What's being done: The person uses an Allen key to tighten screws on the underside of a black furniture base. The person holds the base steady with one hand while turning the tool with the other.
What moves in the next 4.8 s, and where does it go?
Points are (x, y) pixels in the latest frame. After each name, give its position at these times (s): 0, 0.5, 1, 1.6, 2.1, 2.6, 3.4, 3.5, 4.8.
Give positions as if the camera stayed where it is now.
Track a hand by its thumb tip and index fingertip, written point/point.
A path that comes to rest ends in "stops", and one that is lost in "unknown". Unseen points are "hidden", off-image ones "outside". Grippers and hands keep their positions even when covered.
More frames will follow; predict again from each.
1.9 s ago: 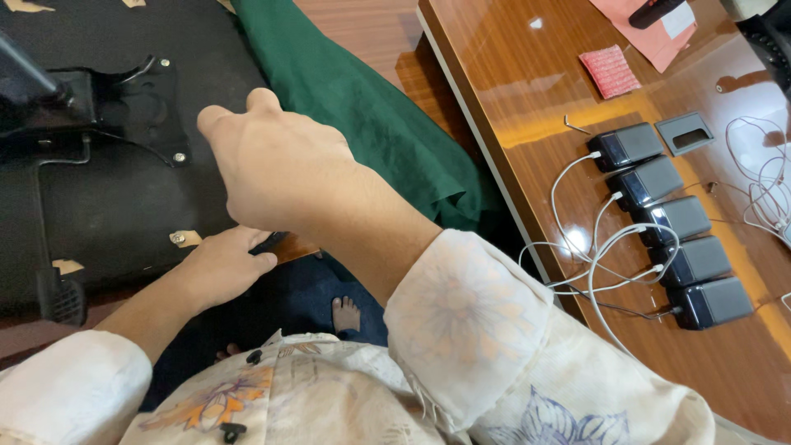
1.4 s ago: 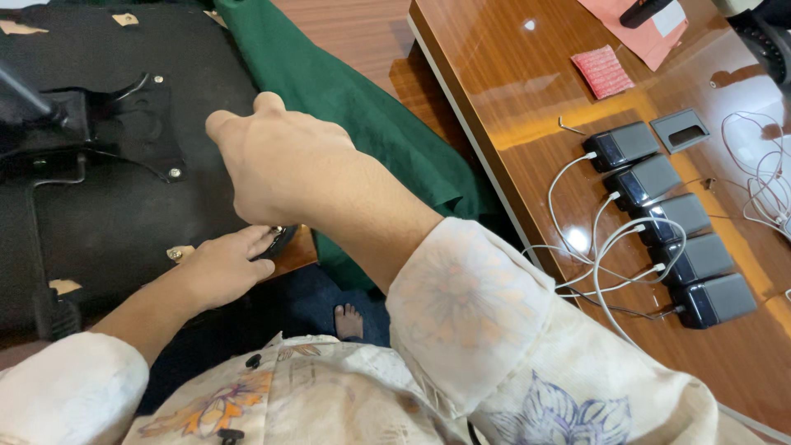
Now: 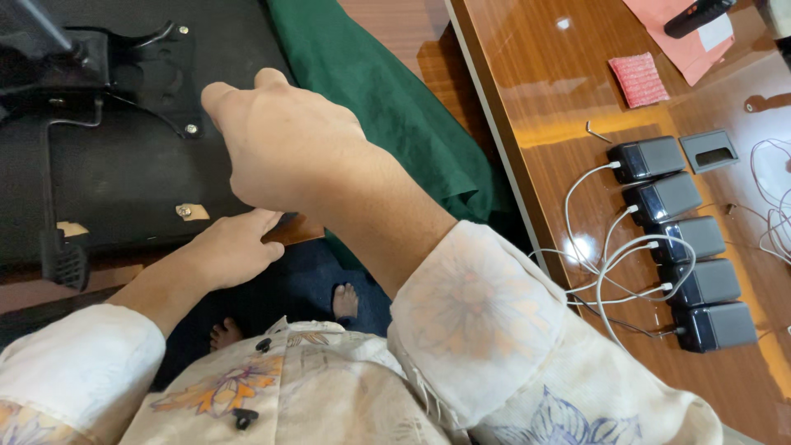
left hand: (277, 249)/(282, 201) (275, 249)/(278, 203) (281, 239)/(278, 211) (277, 230)/(278, 187) (280, 246)/(269, 187) (279, 261)/(272, 200) (279, 260)/(270, 203) (280, 258)/(271, 202) (278, 185)/(263, 168)
right hand: (270, 169)/(238, 129) (269, 164)/(233, 120) (265, 169)/(230, 117) (273, 179)/(258, 144) (260, 165)/(235, 145) (275, 160)/(255, 138) (261, 158)/(253, 127) (271, 165)/(250, 131) (248, 188)/(230, 144)

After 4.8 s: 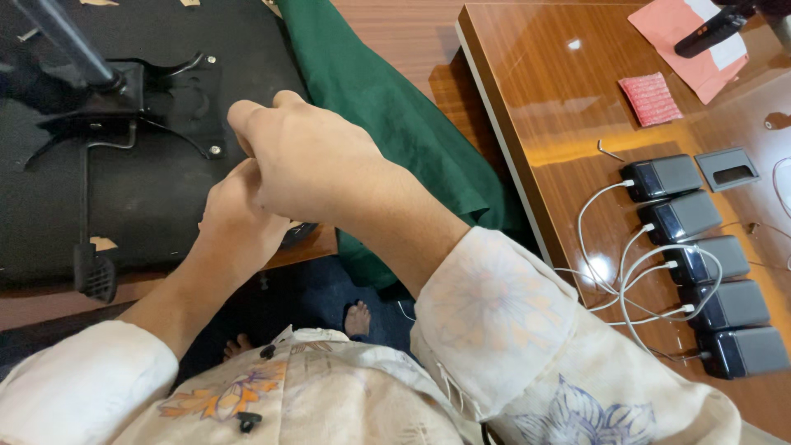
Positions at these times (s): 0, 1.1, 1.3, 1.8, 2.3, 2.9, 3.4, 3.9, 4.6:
right hand: (276, 193)/(261, 152) (278, 183)/(281, 139) (284, 187)/(281, 141) (250, 170)/(256, 137) (250, 165)/(259, 130) (277, 180)/(261, 132) (276, 185)/(253, 130) (273, 180)/(257, 133) (278, 177)/(258, 139)

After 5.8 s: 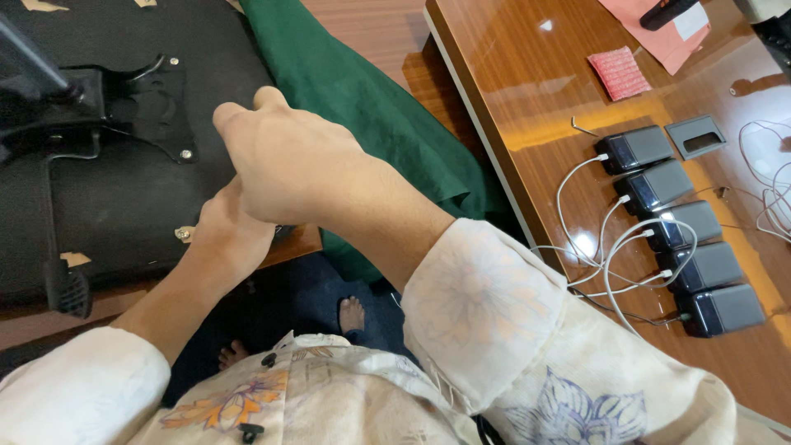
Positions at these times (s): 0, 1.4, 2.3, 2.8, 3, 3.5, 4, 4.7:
black-handled screwdriver: hidden (246, 191) (249, 166) (246, 164) (248, 157) (245, 161) (247, 157) (255, 157)
left hand: (281, 192)/(274, 180) (282, 200)/(271, 184) (274, 196)/(273, 174) (272, 197)/(271, 182) (276, 190)/(273, 178) (264, 192)/(268, 184) (266, 190)/(262, 169) (263, 186)/(267, 173)
right hand: (270, 192)/(248, 143) (245, 196)/(236, 171) (253, 180)/(203, 145) (254, 183)/(205, 146) (232, 178)/(204, 139) (239, 183)/(201, 151) (233, 176)/(200, 141) (232, 171)/(227, 137)

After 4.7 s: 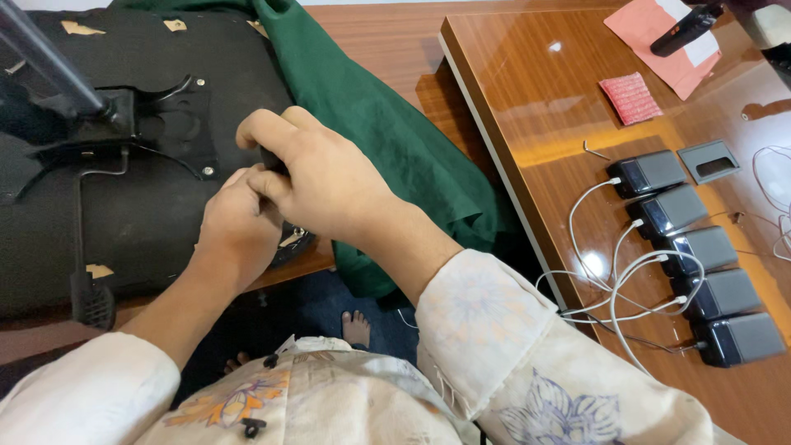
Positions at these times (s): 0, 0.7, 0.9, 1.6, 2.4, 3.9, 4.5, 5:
black-handled screwdriver: (276, 166) (262, 175) (260, 199) (266, 176) (268, 199) stops
right hand: (255, 178)/(252, 146) (263, 193)/(247, 176) (253, 169)/(256, 154) (272, 189)/(249, 166) (260, 180)/(270, 166) (273, 195)/(269, 165) (259, 164)/(269, 150) (263, 185)/(266, 162)

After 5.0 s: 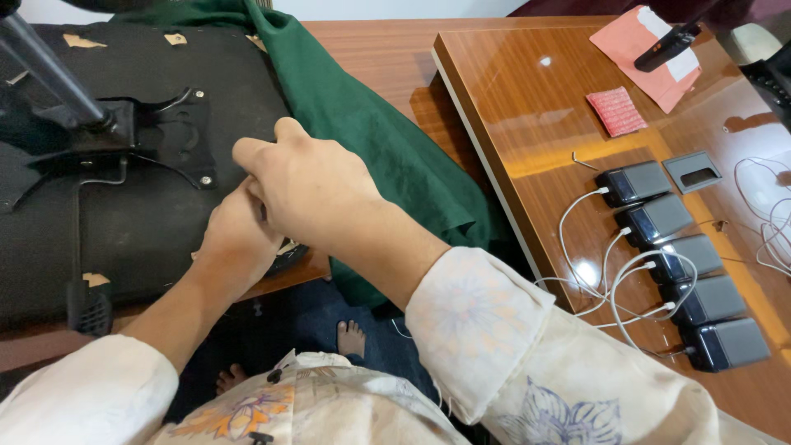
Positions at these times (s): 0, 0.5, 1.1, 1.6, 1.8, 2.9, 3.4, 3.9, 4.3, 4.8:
black-handled screwdriver: (262, 208) (264, 205) (265, 209) (261, 210) (259, 206) (253, 189) (253, 185) hidden hidden hidden
left hand: (287, 206)/(277, 189) (289, 204)/(273, 176) (287, 211)/(284, 183) (280, 208)/(277, 193) (279, 212)/(273, 202) (278, 208)/(274, 195) (277, 212)/(272, 196) (292, 222)/(287, 199) (289, 218)/(281, 217) (292, 214)/(284, 209)
right hand: (260, 194)/(261, 171) (263, 193)/(270, 170) (275, 209)/(268, 171) (269, 214)/(259, 169) (241, 183)/(249, 162) (253, 200)/(229, 169) (252, 199)/(239, 176) (277, 206)/(268, 170) (273, 202)/(274, 181) (273, 212)/(252, 169)

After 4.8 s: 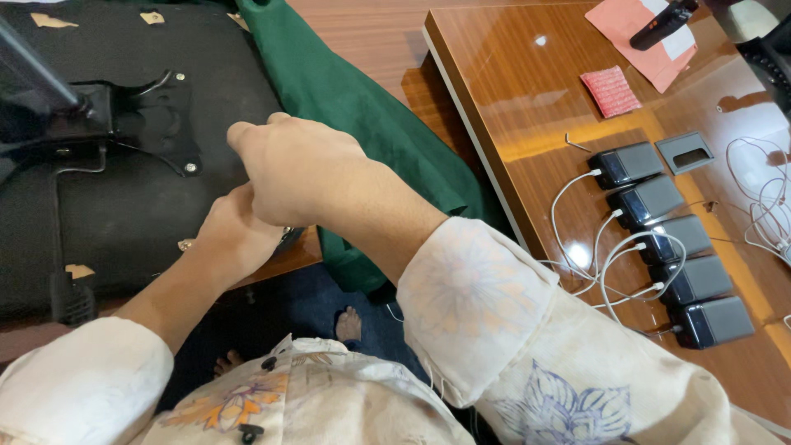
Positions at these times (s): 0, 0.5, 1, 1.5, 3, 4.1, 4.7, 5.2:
left hand: (288, 200)/(280, 195) (280, 200)/(278, 186) (281, 205)/(272, 185) (280, 197)/(271, 176) (289, 218)/(283, 204) (297, 218)/(283, 206) (288, 209)/(278, 206) (287, 206)/(279, 205)
right hand: (268, 197)/(246, 153) (264, 190)/(250, 154) (259, 196)/(239, 159) (256, 191)/(232, 164) (269, 201)/(260, 177) (247, 190)/(270, 179) (252, 192)/(264, 175) (252, 183)/(262, 166)

